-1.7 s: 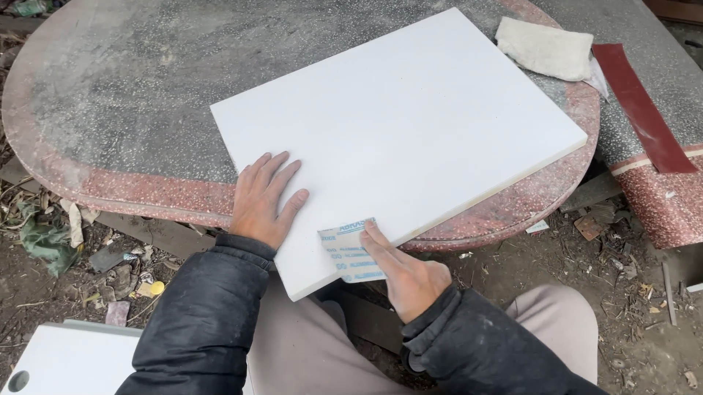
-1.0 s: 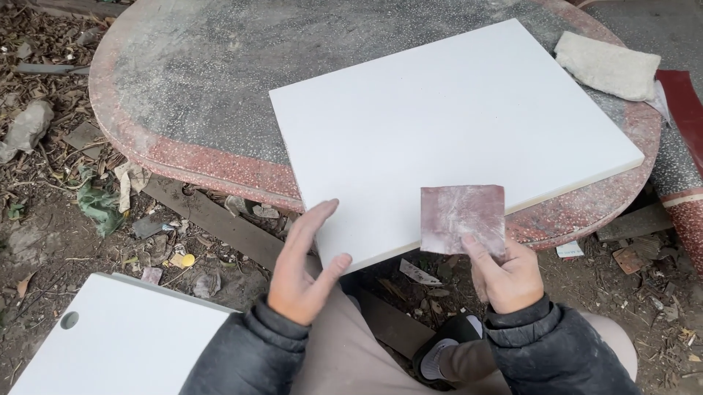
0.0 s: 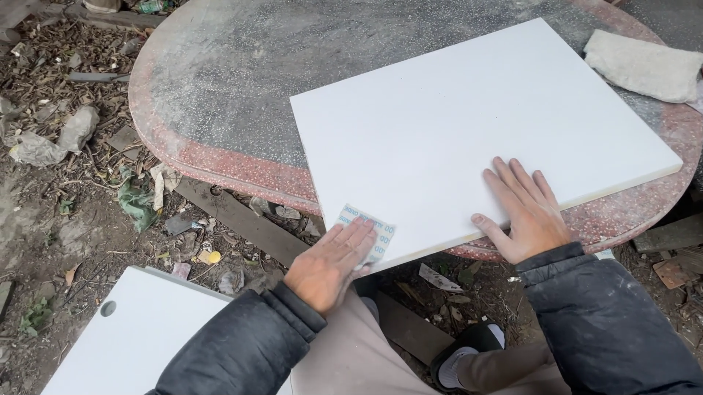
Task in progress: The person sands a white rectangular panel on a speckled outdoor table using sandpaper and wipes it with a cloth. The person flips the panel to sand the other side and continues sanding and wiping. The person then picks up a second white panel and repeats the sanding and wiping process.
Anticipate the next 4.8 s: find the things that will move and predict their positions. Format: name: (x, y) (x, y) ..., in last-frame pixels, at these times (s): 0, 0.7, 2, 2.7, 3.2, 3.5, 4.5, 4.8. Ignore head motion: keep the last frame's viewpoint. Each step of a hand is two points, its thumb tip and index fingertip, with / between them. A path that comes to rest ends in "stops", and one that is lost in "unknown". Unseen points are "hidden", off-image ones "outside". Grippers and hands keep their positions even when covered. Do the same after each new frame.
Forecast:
white rectangular panel: (472, 137) (434, 148) (432, 139) (432, 139) (433, 145) (430, 142) (434, 140) (436, 140)
small sandpaper piece with blue-printed back: (365, 234) (403, 268) (461, 347) (573, 318) (685, 249) (638, 242) (572, 223) (581, 218)
left hand: (363, 266)/(374, 231) (426, 309)/(418, 271) (445, 337)/(456, 325) (470, 289)/(461, 262) (400, 250)/(405, 256) (427, 259)/(435, 268) (443, 259)/(455, 290) (443, 260)/(458, 282)
right hand: (475, 218)/(487, 168) (426, 274)/(405, 281) (508, 317)/(475, 303) (590, 322)/(605, 303) (682, 257)/(689, 254) (636, 249)/(636, 235) (586, 244)/(560, 221) (578, 238)/(567, 216)

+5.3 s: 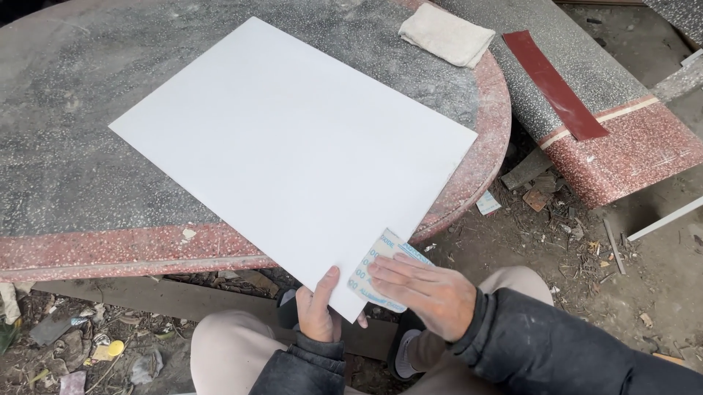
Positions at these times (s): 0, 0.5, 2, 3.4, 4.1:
small sandpaper piece with blue-printed back: (388, 270) (419, 211) (493, 201) (432, 249) (435, 230)
left hand: (336, 271)/(358, 281) (339, 268)/(356, 297) (341, 268)/(361, 289) (341, 269)/(360, 289) (342, 270)/(357, 295)
right hand: (393, 291)/(371, 280) (426, 227)/(408, 215) (488, 208)/(526, 238) (420, 241)/(417, 228) (429, 221)/(425, 210)

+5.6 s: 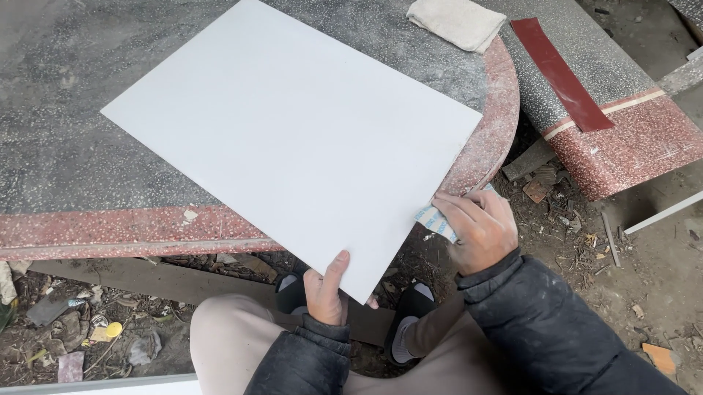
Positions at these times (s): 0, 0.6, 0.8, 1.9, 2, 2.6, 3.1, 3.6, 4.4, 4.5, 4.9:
small sandpaper piece with blue-printed back: (442, 218) (430, 229) (398, 287) (392, 320) (410, 288) (460, 176) (467, 166) (445, 202) (478, 164) (455, 176) (458, 150)
left hand: (347, 254)/(365, 277) (348, 255)/(367, 279) (347, 256)/(362, 270) (352, 255)/(360, 263) (353, 257)/(369, 274) (348, 254)/(368, 278) (348, 253)/(368, 283) (344, 257)/(363, 283) (342, 261)/(357, 300) (351, 277)/(344, 326) (679, 354)/outside
right hand: (466, 221)/(437, 198) (444, 224)/(416, 207) (409, 254)/(388, 247) (392, 304)/(376, 289) (421, 267)/(395, 265) (465, 174)/(446, 160) (473, 166)/(458, 144) (471, 194)/(436, 178) (494, 172)/(468, 145) (478, 179)/(444, 156) (469, 151)/(452, 136)

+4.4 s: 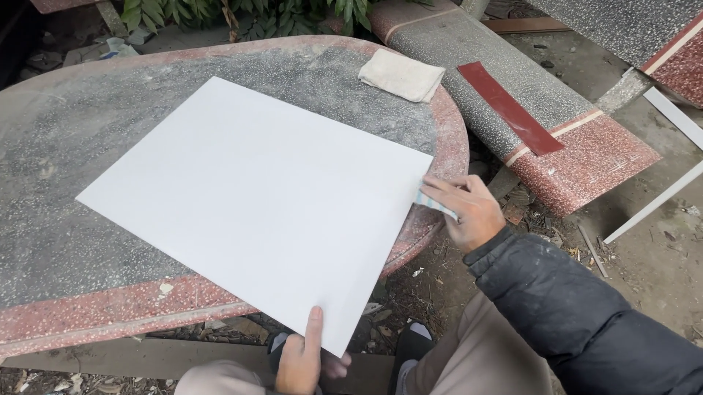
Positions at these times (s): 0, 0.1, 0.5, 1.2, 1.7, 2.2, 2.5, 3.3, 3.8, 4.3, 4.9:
small sandpaper piece with blue-printed back: (437, 203) (418, 216) (419, 191) (415, 191) (415, 187) (411, 187) (405, 197) (419, 193) (426, 199) (430, 187) (419, 228)
left hand: (320, 315)/(340, 354) (329, 331)/(328, 384) (609, 370)/outside (379, 254)/(346, 207) (298, 242)/(284, 230) stops
right hand: (453, 208)/(424, 187) (441, 216)/(405, 199) (429, 191)/(412, 179) (433, 181)/(411, 168) (430, 189)/(413, 173) (431, 204)/(415, 181) (423, 202)/(415, 184) (436, 200)/(419, 181) (440, 200)/(420, 182) (456, 195)/(421, 174) (436, 211)/(405, 198)

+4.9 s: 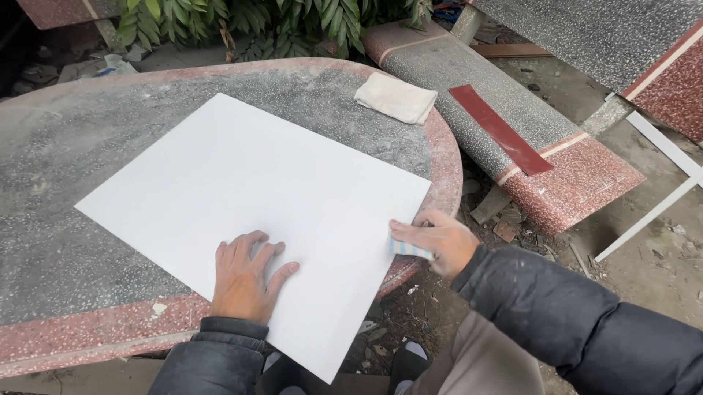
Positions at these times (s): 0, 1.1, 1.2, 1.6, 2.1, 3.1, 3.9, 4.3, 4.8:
small sandpaper piece with blue-printed back: (412, 246) (424, 210) (411, 235) (428, 208) (423, 211) (412, 207) (414, 193) (425, 196) (340, 312)
right hand: (429, 229)/(398, 216) (432, 219)/(406, 207) (424, 220)/(408, 205) (430, 214)/(418, 199) (437, 215)/(416, 202) (420, 219)/(406, 202) (416, 212)/(407, 198) (412, 214)/(412, 202) (348, 312)/(332, 282)

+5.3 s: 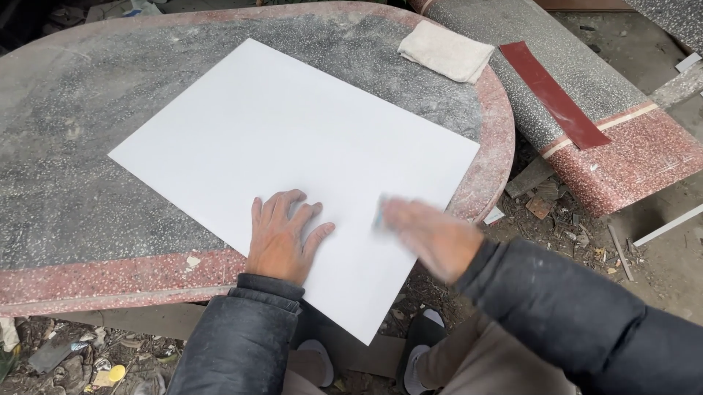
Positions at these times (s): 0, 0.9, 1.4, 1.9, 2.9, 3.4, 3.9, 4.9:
small sandpaper piece with blue-printed back: (391, 215) (392, 199) (435, 157) (371, 263) (433, 150) (352, 289) (419, 137) (391, 169)
left hand: (330, 226)/(318, 213) (332, 224)/(320, 213) (332, 224)/(320, 212) (331, 224)/(320, 212) (335, 221)/(322, 210) (327, 211)/(322, 205) (186, 164)/(157, 154) (234, 185)/(217, 159)
right hand: (406, 242)/(387, 219) (406, 216)/(391, 192) (433, 190)/(424, 166) (384, 261)/(359, 240) (429, 181)/(419, 158) (380, 281)/(354, 257) (408, 174)/(398, 152) (395, 203)/(378, 186)

